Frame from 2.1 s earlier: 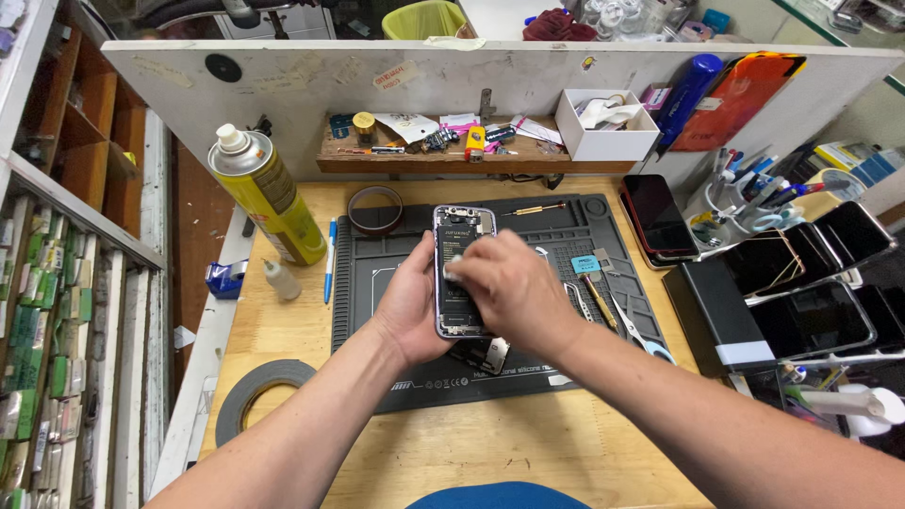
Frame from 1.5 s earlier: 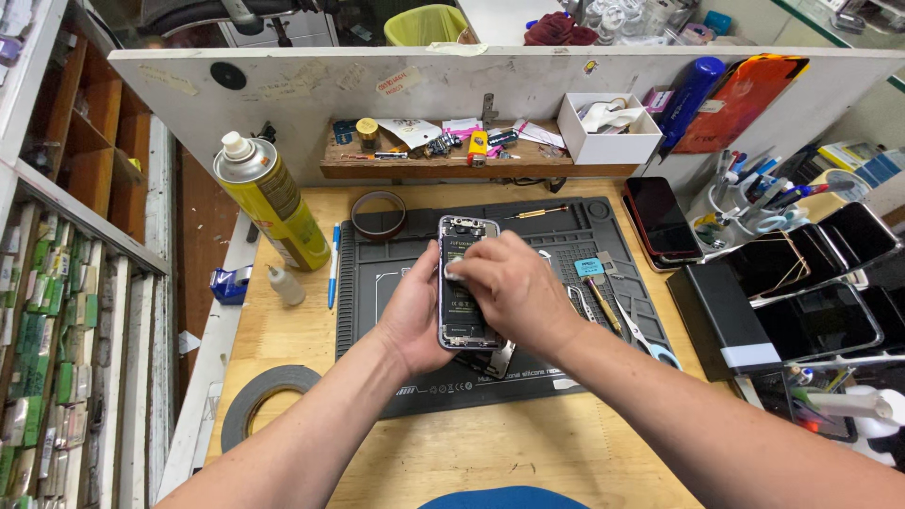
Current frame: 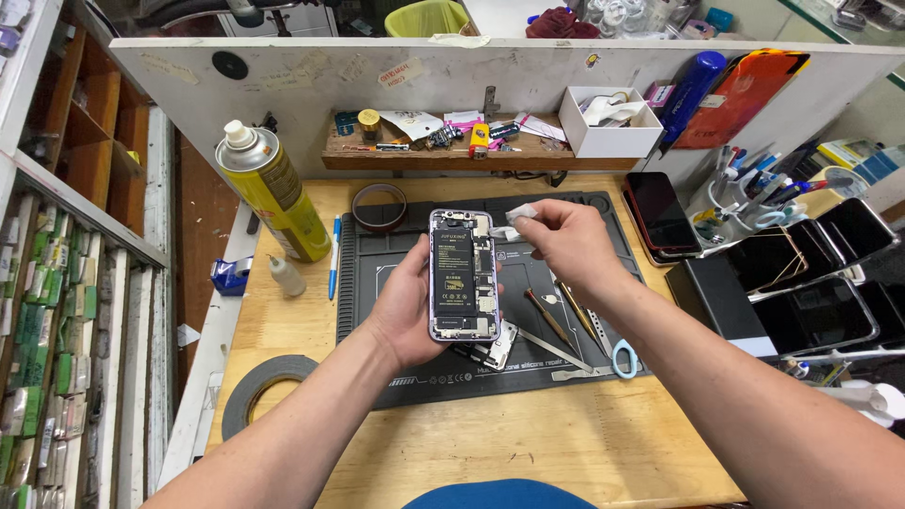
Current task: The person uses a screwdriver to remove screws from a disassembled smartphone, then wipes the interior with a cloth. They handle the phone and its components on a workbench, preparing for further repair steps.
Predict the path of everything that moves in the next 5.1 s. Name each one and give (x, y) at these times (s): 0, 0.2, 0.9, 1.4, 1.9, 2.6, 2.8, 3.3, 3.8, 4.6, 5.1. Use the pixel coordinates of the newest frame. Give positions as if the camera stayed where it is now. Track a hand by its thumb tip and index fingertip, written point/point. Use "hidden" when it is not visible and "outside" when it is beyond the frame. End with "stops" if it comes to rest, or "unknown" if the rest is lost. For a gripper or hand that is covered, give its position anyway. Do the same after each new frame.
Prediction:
opened smartphone body with exposed battery: (462, 276) (464, 275) (461, 274) (456, 270) (458, 263) (452, 253) (448, 249) (444, 234) (457, 254) (462, 290) (462, 288)
small white cleaning cloth: (518, 216) (516, 214) (495, 233) (488, 249) (490, 257) (497, 283) (497, 291) (505, 268) (523, 245) (519, 215) (499, 224)
left hand: (432, 230)/(486, 247) (433, 230)/(487, 247) (430, 229)/(483, 248) (419, 228)/(470, 245) (418, 227)/(466, 241) (409, 222)/(453, 231) (406, 218)/(448, 223) (353, 214)/(434, 205) (339, 213)/(449, 231) (421, 235)/(487, 260) (438, 259)/(483, 266)
right hand: (514, 222)/(509, 224) (525, 210)/(518, 212) (491, 230)/(493, 227) (485, 245)/(493, 244) (486, 249)/(489, 251) (492, 281)/(499, 281) (493, 283)/(497, 284) (507, 257)/(509, 259) (521, 240)/(525, 239) (519, 219)/(516, 207) (498, 227)/(494, 221)

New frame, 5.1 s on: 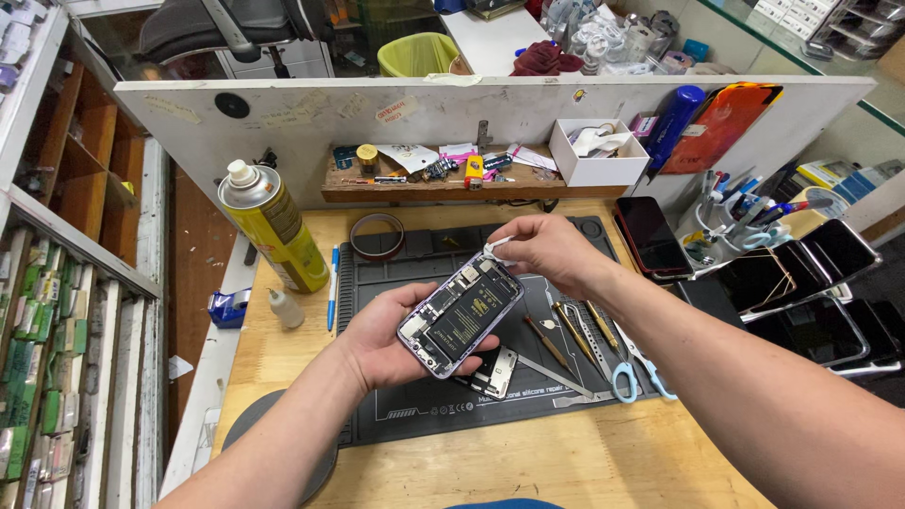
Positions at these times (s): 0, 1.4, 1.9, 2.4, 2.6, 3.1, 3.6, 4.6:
opened smartphone body with exposed battery: (461, 314) (443, 305) (462, 297) (475, 304) (479, 307) (471, 305) (459, 296) (440, 279)
small white cleaning cloth: (495, 250) (507, 270) (505, 271) (503, 243) (498, 243) (489, 247) (481, 263) (484, 290)
left hand: (437, 286)/(481, 292) (419, 275)/(465, 283) (433, 273)/(470, 280) (436, 255)/(480, 268) (441, 256)/(483, 268) (433, 252)/(479, 266) (416, 248)/(463, 259) (394, 237)/(437, 241)
right hand: (495, 253)/(491, 247) (507, 264)/(502, 262) (494, 267)/(490, 266) (508, 232)/(502, 236) (498, 237)/(498, 234) (485, 243)/(487, 241) (478, 259)/(480, 259) (482, 290)/(482, 287)

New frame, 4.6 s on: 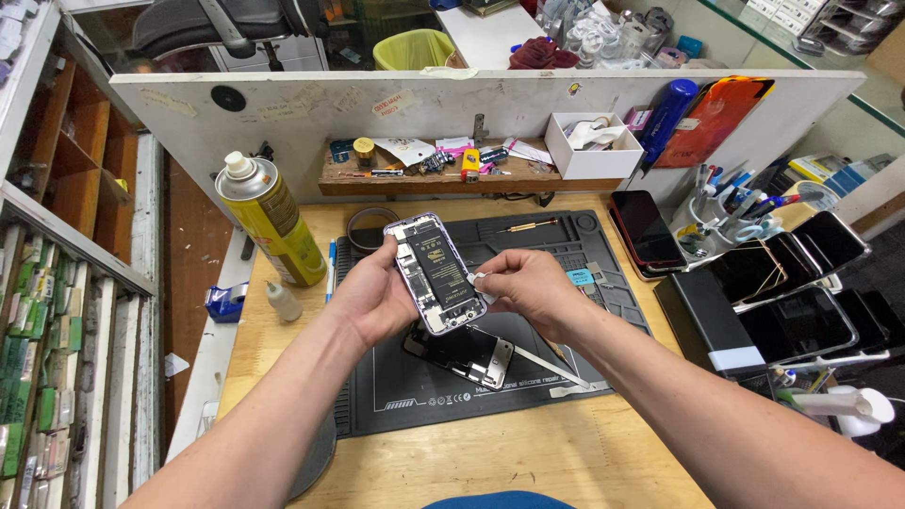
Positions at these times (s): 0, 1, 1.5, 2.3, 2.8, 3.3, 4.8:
opened smartphone body with exposed battery: (436, 273) (438, 261) (453, 292) (450, 288) (443, 282) (434, 270) (457, 290)
small white cleaning cloth: (479, 283) (507, 272) (508, 246) (503, 247) (506, 256) (505, 267) (493, 260)
left hand: (389, 231)/(433, 236) (379, 249)/(419, 230) (391, 257)/(450, 271) (399, 268)/(444, 268) (391, 264)/(435, 261) (389, 265)/(430, 254) (418, 265)/(468, 273)
right hand: (478, 283)/(478, 281) (514, 264)/(508, 262) (511, 243)/(508, 242) (502, 242)/(496, 243) (504, 248)/(497, 251) (512, 259)/(505, 260) (507, 265)/(498, 258)

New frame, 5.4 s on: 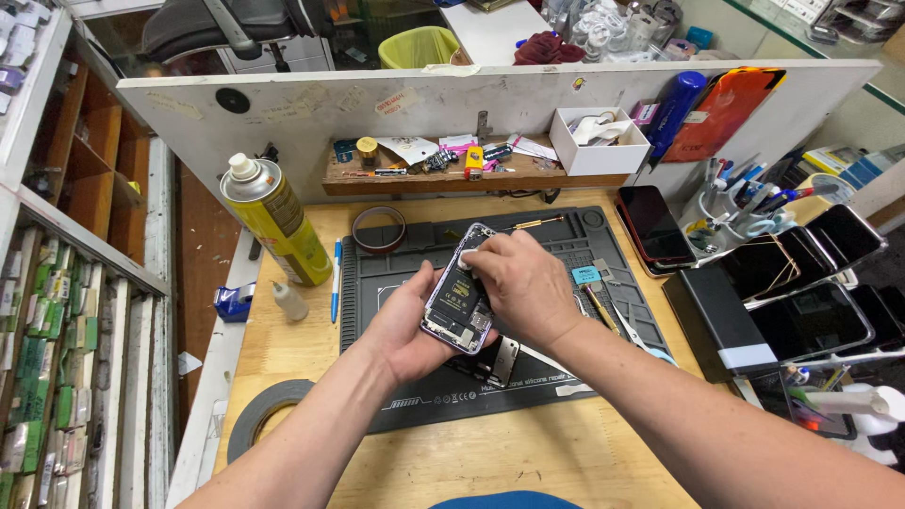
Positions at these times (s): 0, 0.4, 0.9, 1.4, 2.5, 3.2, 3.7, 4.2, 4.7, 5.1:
opened smartphone body with exposed battery: (465, 288) (463, 290) (429, 298) (383, 306) (378, 340) (435, 315) stops
small white cleaning cloth: (465, 259) (459, 263) (504, 240) (584, 227) (600, 219) stops
detached phone screen assembly: (485, 361) (485, 361) (485, 361) (485, 361) (451, 302) (466, 276) (473, 282) (462, 296) (382, 242) (367, 246)
left hand: (424, 265)/(466, 270) (410, 260)/(465, 264) (392, 280)/(435, 281) (343, 304)/(367, 296) (356, 352)/(364, 350) (446, 337)/(451, 335) (429, 320)/(437, 329) (419, 291)/(419, 283) (365, 261)/(361, 252) (368, 260)/(367, 253)
right hand: (477, 275)/(462, 261) (467, 278)/(456, 266) (512, 245)/(510, 233) (583, 235)/(588, 228) (474, 337)/(473, 275) (493, 308)/(523, 254) (501, 323)/(498, 252) (482, 328)/(439, 260) (466, 346)/(464, 267) (463, 351)/(443, 276)

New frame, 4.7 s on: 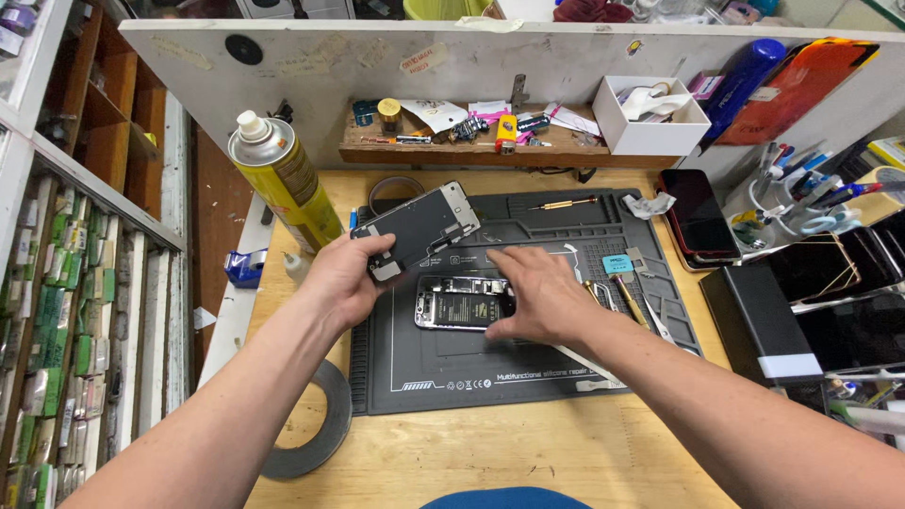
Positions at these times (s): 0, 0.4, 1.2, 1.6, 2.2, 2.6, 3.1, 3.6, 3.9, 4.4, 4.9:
detached phone screen assembly: (416, 230) (414, 234) (468, 249) (471, 260) (473, 265) stops
left hand: (389, 239)/(386, 229) (392, 238)/(392, 230) (446, 251)/(449, 240) (449, 263)/(453, 250) (451, 268)/(456, 256) stops
right hand: (492, 337)/(495, 251) (488, 342)/(471, 259) (486, 304)/(483, 275) (490, 310)/(485, 283) (492, 312)/(480, 291) (489, 320)/(477, 297) (484, 318)/(475, 296) stops

